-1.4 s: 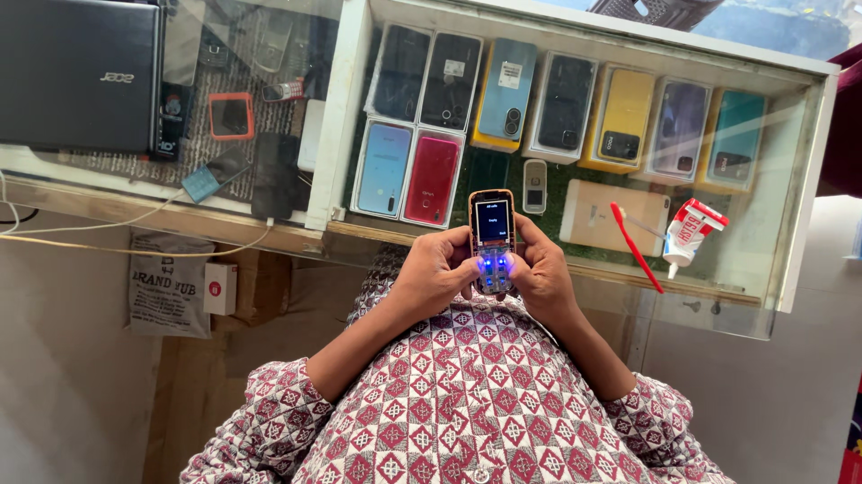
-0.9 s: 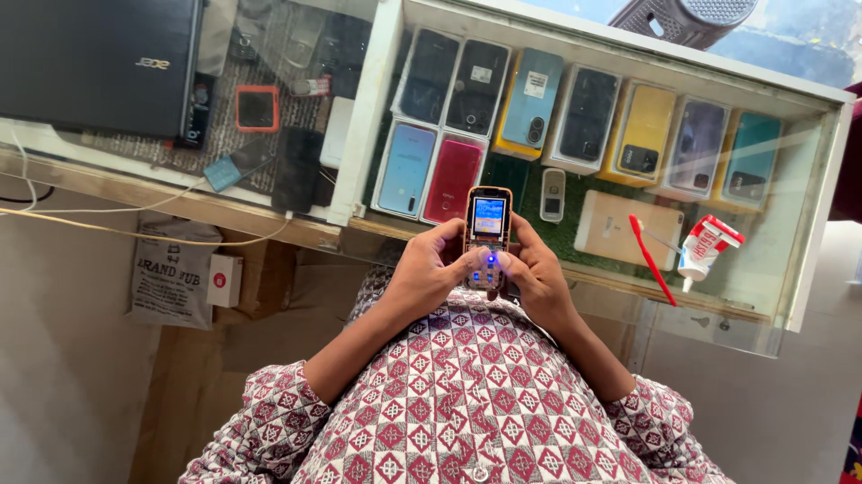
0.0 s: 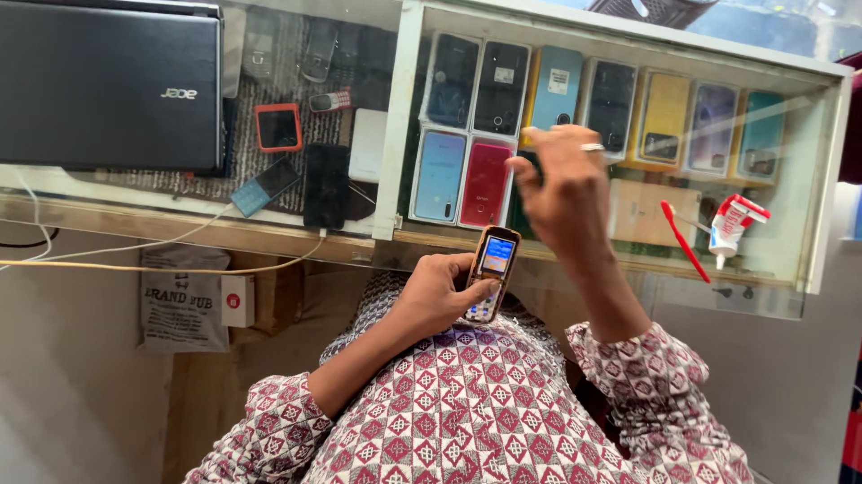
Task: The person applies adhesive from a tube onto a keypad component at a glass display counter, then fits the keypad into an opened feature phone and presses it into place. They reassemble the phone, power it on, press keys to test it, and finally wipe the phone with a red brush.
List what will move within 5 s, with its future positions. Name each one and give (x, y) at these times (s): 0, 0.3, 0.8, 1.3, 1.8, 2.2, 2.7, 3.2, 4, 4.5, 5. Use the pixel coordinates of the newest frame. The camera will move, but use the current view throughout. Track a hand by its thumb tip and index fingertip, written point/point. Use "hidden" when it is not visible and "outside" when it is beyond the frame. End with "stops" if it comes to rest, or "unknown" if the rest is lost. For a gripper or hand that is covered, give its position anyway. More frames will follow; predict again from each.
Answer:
orange-edged feature phone: (490, 274) (493, 293) (495, 278) (633, 408) outside outside outside outside outside outside outside
left hand: (495, 284)/(494, 277) (493, 303)/(497, 296) (504, 287)/(509, 281) (678, 475)/(673, 451) outside outside outside outside outside outside outside
right hand: (499, 165)/(515, 133) (475, 226)/(486, 196) (507, 389)/(479, 370) outside outside outside outside outside outside outside outside

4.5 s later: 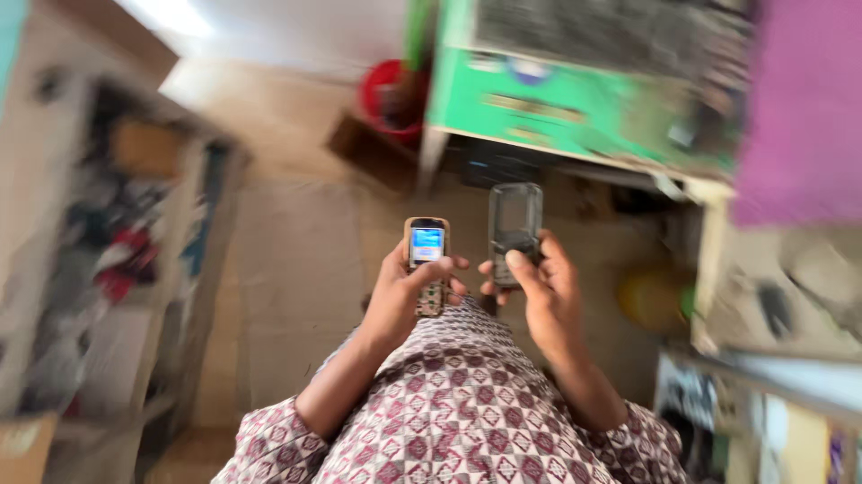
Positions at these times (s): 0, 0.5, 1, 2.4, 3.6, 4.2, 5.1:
orange-edged feature phone: (427, 265) (127, 316) outside outside stops
black phone front cover with keypad: (515, 235) (269, 217) (31, 206) outside outside stops
left hand: (443, 265)/(442, 241) (51, 324)/(18, 314) outside outside outside outside outside
right hand: (515, 253)/(510, 245) (178, 252)/(181, 245) outside outside outside outside outside

